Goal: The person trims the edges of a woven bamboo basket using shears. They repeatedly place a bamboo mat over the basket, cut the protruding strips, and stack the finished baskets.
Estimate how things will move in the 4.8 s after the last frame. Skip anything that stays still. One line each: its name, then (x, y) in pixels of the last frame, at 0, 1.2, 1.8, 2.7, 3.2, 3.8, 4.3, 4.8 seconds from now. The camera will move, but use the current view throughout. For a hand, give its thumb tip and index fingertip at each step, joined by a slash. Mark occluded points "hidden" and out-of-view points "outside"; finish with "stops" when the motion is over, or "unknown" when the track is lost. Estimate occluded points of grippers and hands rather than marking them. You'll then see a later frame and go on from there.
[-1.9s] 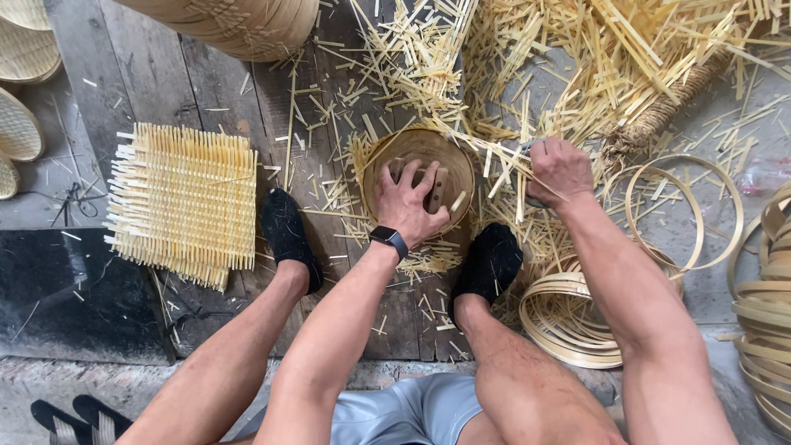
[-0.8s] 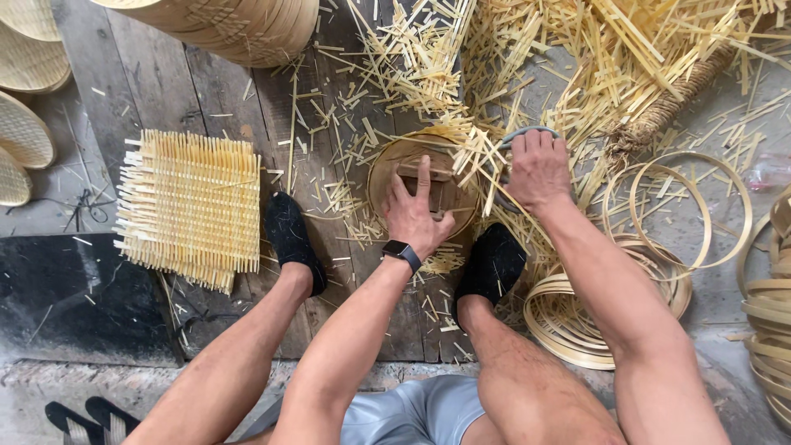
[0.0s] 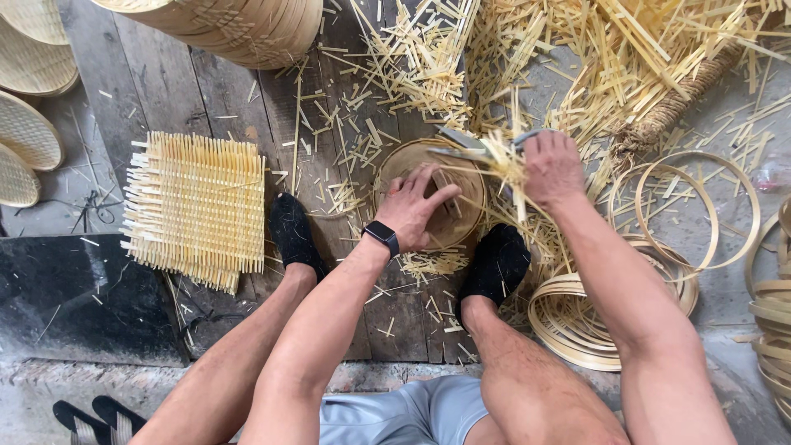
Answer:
large metal shears: (488, 151) (566, 107) stops
round wooden mold with handle: (430, 194) (432, 197) (441, 203) (437, 183) (434, 182) (442, 185) (545, 177) (537, 186)
round woven bamboo basket: (430, 194) (431, 197) (439, 203) (437, 185) (436, 181) (432, 176) (395, 171) (401, 71)
left hand: (423, 232)/(455, 184) (429, 164)/(414, 139) (448, 159)/(436, 138) (387, 198)/(395, 196) (402, 214)/(404, 207) (394, 189)/(409, 171) (406, 172)/(377, 148) (374, 159)/(391, 145)
right hand: (539, 157)/(536, 150) (515, 182)/(532, 184) (477, 177)/(487, 172) (491, 207)/(486, 205) (480, 206)/(481, 205) (456, 206)/(470, 177) (580, 198)/(570, 153) (577, 207)/(563, 164)

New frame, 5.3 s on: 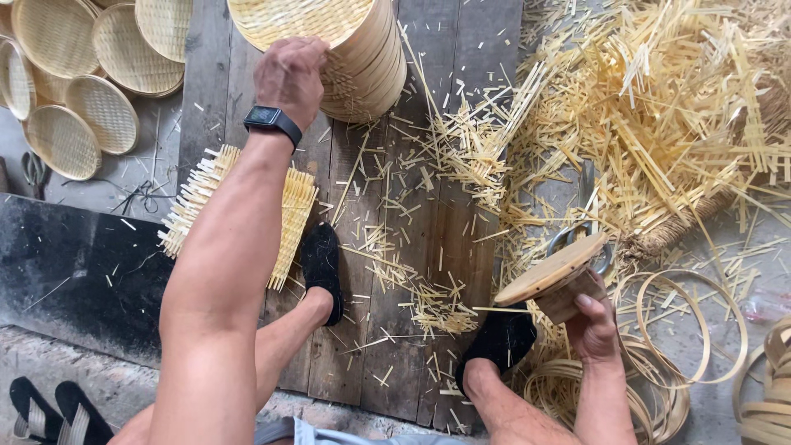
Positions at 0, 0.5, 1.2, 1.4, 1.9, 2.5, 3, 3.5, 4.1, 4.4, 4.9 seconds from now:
round wooden mold with handle: (555, 273) (514, 269) (452, 236) (451, 235) (451, 235) hidden hidden hidden hidden hidden hidden
round woven bamboo basket: (300, 10) (315, 14) hidden hidden hidden hidden (338, 27) (338, 27) hidden hidden hidden
woven bamboo mat: (245, 213) (245, 213) (245, 213) (252, 211) (286, 174) (460, 236) (451, 237) (471, 251) stops
thin bamboo hoop: (692, 328) (692, 328) (692, 328) (692, 328) (692, 328) (692, 328) (692, 328) (734, 288) (543, 369) (516, 303) (488, 311)
left hand: (310, 47)/(325, 43) (330, 64)/(331, 36) (386, 215)/(387, 204) (303, 222)/(288, 198) (276, 200)/(276, 206) (418, 252)/(393, 221) (405, 239)/(398, 223) (404, 203)/(395, 185) (494, 316)/(487, 270) (429, 238)/(447, 247) (434, 226)/(432, 250)
right hand: (584, 300)/(578, 260) (549, 298)/(539, 254) (501, 257)/(495, 253) (517, 263)/(509, 263) (532, 262)/(522, 260) (502, 255)/(508, 253) (579, 270)/(595, 267) (659, 339)/(667, 333) (588, 309)/(568, 322) (642, 268)/(588, 285) (570, 259)/(544, 281)

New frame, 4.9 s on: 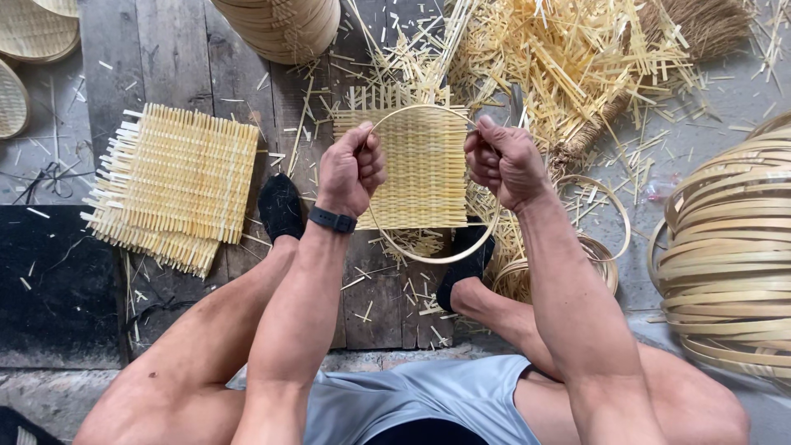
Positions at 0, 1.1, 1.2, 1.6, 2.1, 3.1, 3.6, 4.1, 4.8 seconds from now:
woven bamboo mat: (405, 163) (405, 163) (405, 163) (405, 163) (405, 163) (404, 137) (394, 136) (397, 146) (386, 165)
thin bamboo hoop: (429, 184) (394, 164) (394, 161) (394, 166) (396, 167) (401, 149) (394, 147) (396, 157) (386, 173)
left hand: (365, 124)/(368, 146) (342, 167)/(335, 161) (342, 167)/(335, 160) (341, 174)/(334, 167) (344, 175)/(337, 170) (396, 97)/(394, 99) (398, 100)/(391, 101) (394, 101)/(390, 111) (340, 140)/(339, 157)
right hand: (485, 119)/(468, 148) (444, 155)/(448, 144) (443, 155)/(447, 148) (444, 152)/(450, 149) (446, 157)/(450, 154) (368, 207)/(364, 169) (401, 121)/(398, 106) (418, 94)/(413, 103) (349, 119)/(370, 125)

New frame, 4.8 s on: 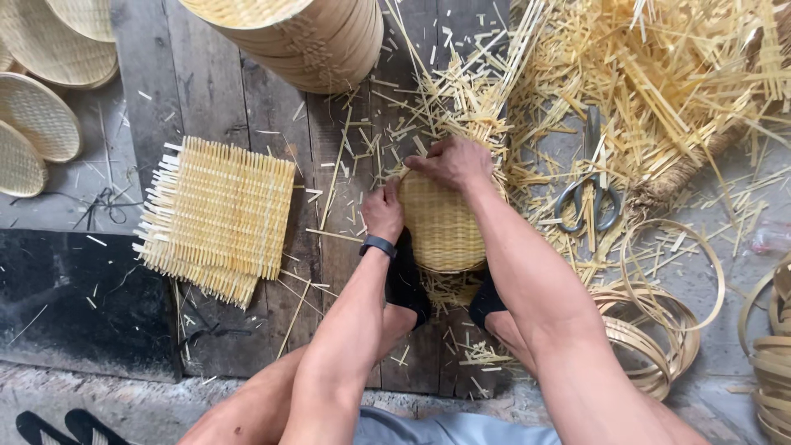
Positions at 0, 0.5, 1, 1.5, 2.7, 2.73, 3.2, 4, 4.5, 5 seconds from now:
large metal shears: (590, 172) (590, 172) (590, 172) (573, 181) (508, 223) (508, 221) (512, 218) (506, 209) stops
woven bamboo mat: (442, 218) (456, 219) (445, 229) (431, 233) (440, 229) (440, 228) (446, 230) (455, 237) (449, 236) (447, 234)
thin bamboo hoop: (442, 219) (456, 218) (443, 231) (430, 235) (439, 231) (438, 230) (445, 231) (454, 237) (448, 235) (445, 233)
left hand: (394, 178)/(393, 191) (464, 191)/(455, 158) (408, 278)/(430, 264) (460, 249)/(392, 207) (477, 244)/(433, 201) (476, 243)/(434, 201) (471, 250)/(449, 202) (458, 277)/(481, 227) (477, 241)/(443, 200) (466, 257)/(466, 210)
right hand: (403, 166)/(427, 164) (699, 225)/(711, 214) (547, 226)/(589, 205) (580, 210)/(591, 204) (504, 244)/(538, 228) (505, 243)/(538, 230) (522, 228)/(542, 226) (524, 221)/(543, 215) (522, 223)/(541, 218) (531, 220)/(544, 216)

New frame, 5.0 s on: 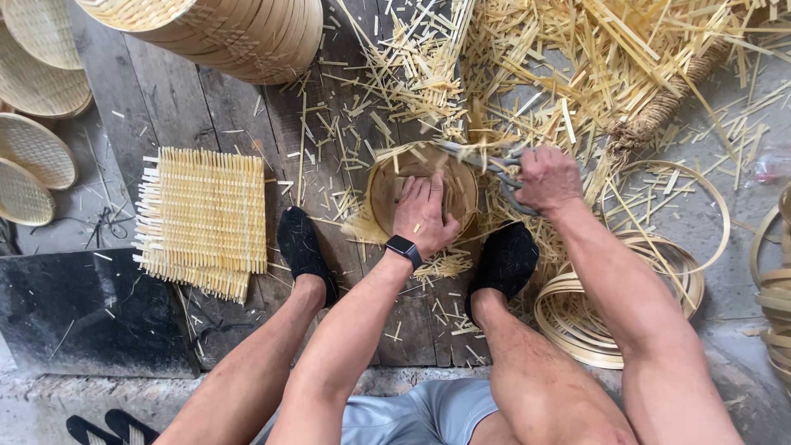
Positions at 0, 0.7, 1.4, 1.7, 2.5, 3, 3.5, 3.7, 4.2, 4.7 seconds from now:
large metal shears: (489, 159) (485, 158) (494, 165) (488, 161) (494, 167) (493, 166) (497, 167) (491, 169) (559, 123) (557, 130)
round wooden mold with handle: (421, 195) (419, 188) (425, 193) (430, 194) (425, 198) (430, 203) (433, 209) (432, 211) (430, 209) (437, 216)
woven bamboo mat: (421, 194) (419, 186) (425, 191) (429, 193) (425, 198) (430, 203) (433, 209) (432, 211) (430, 208) (437, 214)
thin bamboo hoop: (421, 194) (419, 187) (425, 193) (430, 194) (425, 198) (430, 203) (433, 209) (432, 211) (430, 208) (437, 214)
left hand: (447, 215)/(438, 167) (447, 210)/(410, 158) (446, 233)/(427, 163) (438, 230)/(431, 166) (462, 212)/(425, 164) (450, 234)/(456, 185) (444, 246)/(465, 206) (437, 250)/(464, 213) (421, 163)/(405, 146) (439, 164)/(434, 158)
right hand: (522, 170)/(535, 164) (506, 175)/(531, 160) (530, 168)/(541, 169) (516, 172)/(532, 163) (523, 174)/(538, 169) (516, 177)/(536, 166) (517, 179)/(536, 164) (522, 168)/(534, 170) (530, 175)/(549, 157) (476, 193)/(479, 190)

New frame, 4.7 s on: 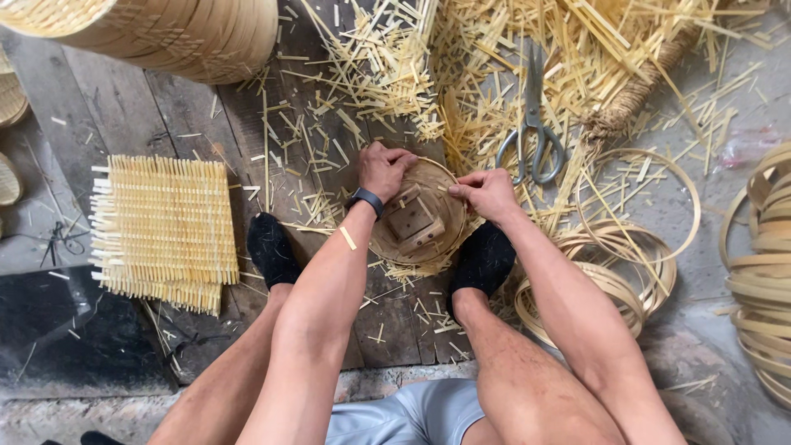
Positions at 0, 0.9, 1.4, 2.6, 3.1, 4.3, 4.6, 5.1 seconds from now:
round wooden mold with handle: (415, 214) (402, 206) (399, 203) (434, 210) (402, 225) (348, 245) stops
woven bamboo mat: (415, 211) (410, 202) (408, 197) (346, 191) (309, 198) (408, 160) outside outside
thin bamboo hoop: (415, 211) (410, 202) (408, 197) (346, 191) (309, 198) (408, 160) outside outside
left hand: (415, 159)/(409, 153) (359, 207)/(360, 200) (382, 233)/(388, 231) (279, 177)/(309, 190) (221, 182)/(247, 177) (372, 223)/(386, 205) (114, 29)/(135, 13) (99, 33)/(109, 17)
right hand: (454, 189)/(457, 184) (457, 220)/(451, 216) (444, 220)/(450, 217) (481, 230)/(484, 164) (470, 212)/(452, 185) (473, 225)/(472, 218) stops

